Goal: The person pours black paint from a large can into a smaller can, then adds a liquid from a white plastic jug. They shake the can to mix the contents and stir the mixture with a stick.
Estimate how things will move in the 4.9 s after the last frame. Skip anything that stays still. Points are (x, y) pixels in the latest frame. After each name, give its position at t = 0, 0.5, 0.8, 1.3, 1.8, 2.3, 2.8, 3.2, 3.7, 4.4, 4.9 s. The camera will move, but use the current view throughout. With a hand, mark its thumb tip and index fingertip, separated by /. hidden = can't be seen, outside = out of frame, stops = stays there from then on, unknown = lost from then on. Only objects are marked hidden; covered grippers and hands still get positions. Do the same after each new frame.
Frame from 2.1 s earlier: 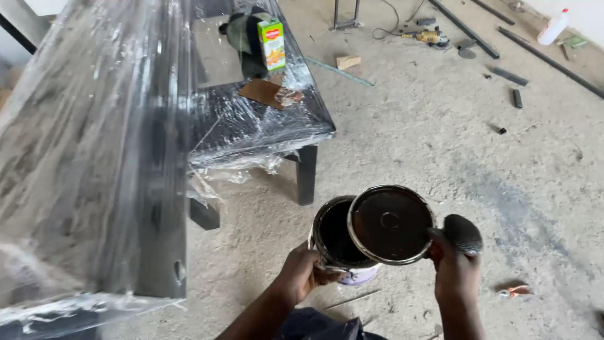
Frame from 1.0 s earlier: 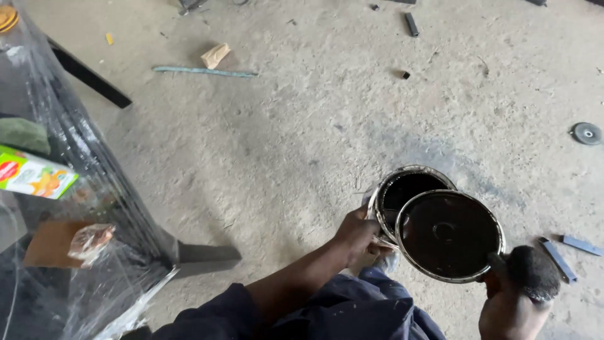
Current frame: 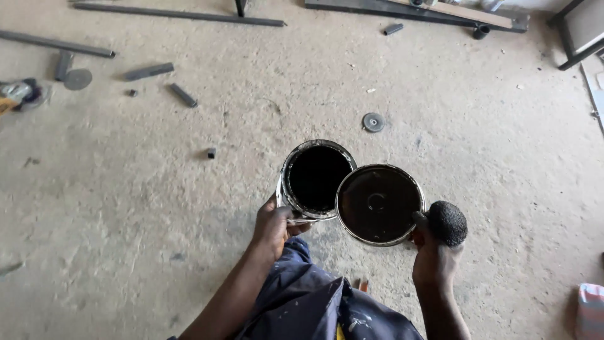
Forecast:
large purple paint can: (315, 180) (302, 149) (293, 134) (271, 106) (237, 89) (212, 47) (174, 12) (193, 35) (185, 28) (190, 2) (191, 10)
large round paint can lid: (379, 205) (377, 172) (388, 137) (340, 97) (305, 66) outside outside (206, 17) (195, 13) outside outside
orange sponge soaked in black paint: (445, 224) (445, 189) (457, 146) (401, 79) (359, 42) outside outside outside outside outside outside
white plastic jug with red cap: outside outside outside outside outside outside outside outside outside (137, 28) outside
left hand: (291, 213)/(295, 194) (274, 188)/(282, 168) (271, 174)/(272, 154) (264, 146)/(261, 128) (242, 105)/(232, 99) (223, 61)/(210, 57) (192, 10)/(180, 22) (202, 22)/(197, 44) (195, 18)/(188, 39) (162, 47)/(145, 56) (158, 48)/(174, 62)
right hand: (423, 219)/(423, 224) (421, 186)/(425, 183) (432, 144)/(434, 145) (382, 87)/(383, 86) (322, 51)/(322, 45) outside outside outside/(222, 4) (213, 3)/(209, 5) outside outside

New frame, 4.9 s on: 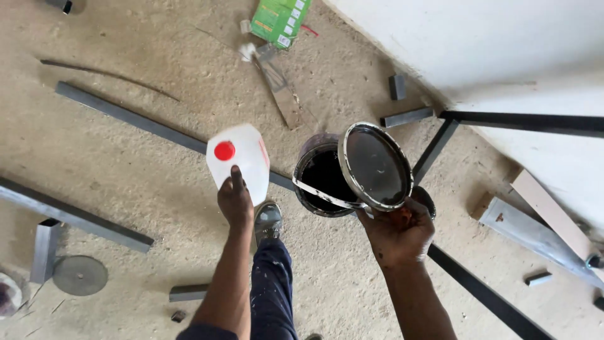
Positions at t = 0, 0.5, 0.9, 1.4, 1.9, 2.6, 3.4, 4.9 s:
large purple paint can: (327, 176) (380, 252) outside outside outside outside outside outside
large round paint can lid: (377, 166) (455, 275) outside outside outside outside outside outside
orange sponge soaked in black paint: (419, 205) outside outside outside outside outside outside outside
white plastic jug with red cap: (238, 164) (305, 251) (372, 289) outside outside outside outside outside
left hand: (233, 169)/(248, 187) (293, 239)/(301, 261) (366, 277)/(354, 293) outside outside outside outside outside
right hand: (407, 200)/(407, 191) (451, 299)/(448, 281) outside outside outside outside outside outside

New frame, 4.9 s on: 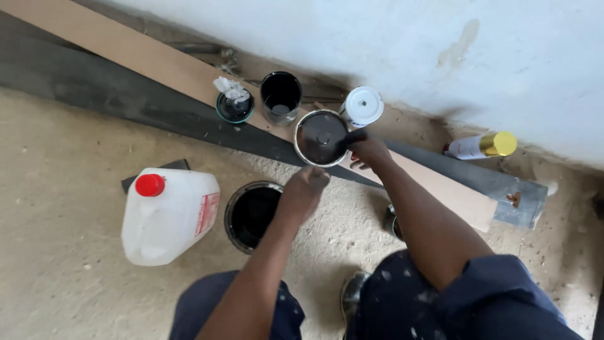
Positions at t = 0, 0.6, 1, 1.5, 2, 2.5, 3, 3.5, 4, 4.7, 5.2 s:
large round paint can lid: (322, 138) (294, 158) stops
orange sponge soaked in black paint: (351, 140) (325, 164) (294, 162) stops
small white-labelled paint can: (359, 111) (359, 111) (347, 112) (358, 105) (363, 101) (357, 89) (280, 144) (273, 128) (274, 131) (257, 116) (250, 116)
small white lid with black underside: (363, 105) (363, 105) (352, 107) (361, 101) (365, 98) (356, 90) (266, 157) (249, 149) (232, 156) (318, 101) (296, 128)
left hand: (326, 178)/(325, 175) (316, 180)/(312, 173) (329, 197)/(325, 171) (316, 196)/(315, 179) (302, 194)/(303, 179) (286, 175)/(281, 157) (271, 191)/(251, 126) (272, 178)/(241, 128) (273, 177)/(238, 124) (258, 167)/(217, 115) (245, 165)/(207, 115)
right hand: (350, 147)/(352, 150) (336, 152)/(336, 134) (343, 122)/(368, 104) (338, 114)/(379, 90) (341, 115)/(379, 88) (336, 115)/(365, 67) (258, 195)/(256, 122) (236, 170)/(243, 114) (234, 173)/(234, 117) (352, 70)/(339, 73) (311, 114)/(314, 112)

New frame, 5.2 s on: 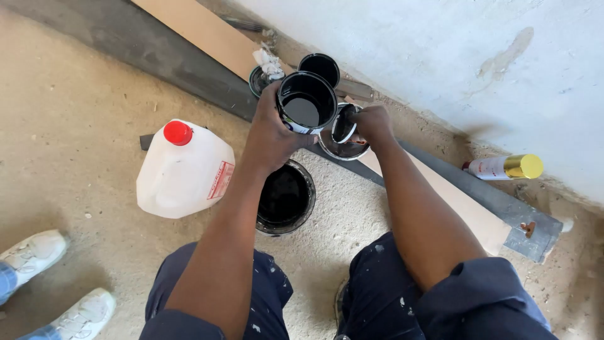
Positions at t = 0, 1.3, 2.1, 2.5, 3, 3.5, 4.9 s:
large purple paint can: (281, 196) (281, 196) (281, 196) (281, 196) (281, 196) (303, 170) (281, 164)
small white-labelled paint can: (306, 105) (283, 95) (281, 88) (302, 88) (292, 81) (297, 84) (279, 74)
small white lid with black underside: (344, 124) (331, 123) (325, 125) (324, 130) stops
left hand: (318, 136)/(286, 85) (306, 116)/(258, 74) (306, 105)/(256, 64) (314, 127)/(285, 66) (302, 117)/(275, 57) (308, 119)/(281, 59) (298, 110)/(262, 53)
right hand: (351, 119)/(354, 118) (354, 128)/(349, 126) (350, 116)/(348, 114) (337, 135)/(325, 139) (336, 197)/(324, 196) (342, 170)/(338, 160) (305, 161)/(323, 146)

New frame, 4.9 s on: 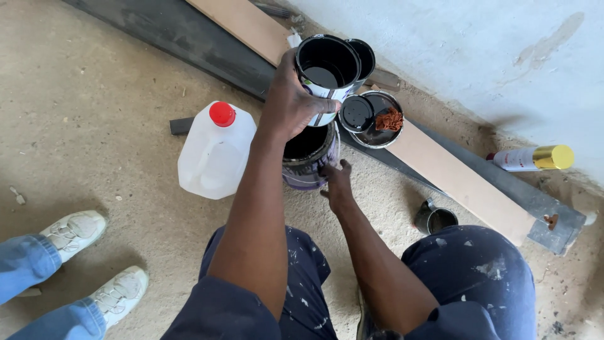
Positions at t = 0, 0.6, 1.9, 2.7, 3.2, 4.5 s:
large purple paint can: (310, 156) (327, 163) (493, 47) (497, 41) (506, 35) (516, 31)
small white-labelled paint can: (326, 76) (274, 60) (383, 104) (392, 110) (395, 108) (399, 107)
left hand: (335, 111)/(315, 55) (303, 88)/(252, 45) (389, 138)/(371, 82) (398, 144)/(384, 89) (398, 142)/(386, 89) (402, 142)/(387, 85)
right hand: (324, 169)/(342, 160) (368, 176)/(366, 153) (578, 66)/outside (577, 54)/outside (585, 53)/outside (603, 45)/outside

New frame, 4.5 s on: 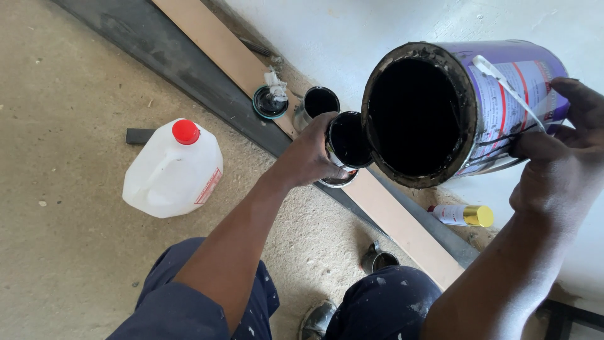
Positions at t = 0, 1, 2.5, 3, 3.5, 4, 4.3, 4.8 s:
large purple paint can: (462, 111) (431, 127) (413, 133) (395, 150) (378, 152) (393, 145) (382, 130) (395, 123)
small white-labelled paint can: (348, 143) (342, 139) (337, 124) (328, 113) (303, 98) (309, 100) (327, 114) (311, 101)
left hand: (344, 178)/(342, 117) (337, 174)/(335, 118) (345, 151)/(320, 102) (346, 142)/(327, 98) (322, 121)/(290, 78) (323, 130)/(303, 86) (342, 144)/(317, 91) (334, 125)/(298, 80)
right hand: (523, 151)/(561, 84) (486, 166)/(503, 127) (443, 168)/(457, 142) (428, 176)/(416, 162) (418, 173)/(411, 159) (414, 174)/(408, 160) (403, 170)/(408, 150) (420, 157)/(414, 142)

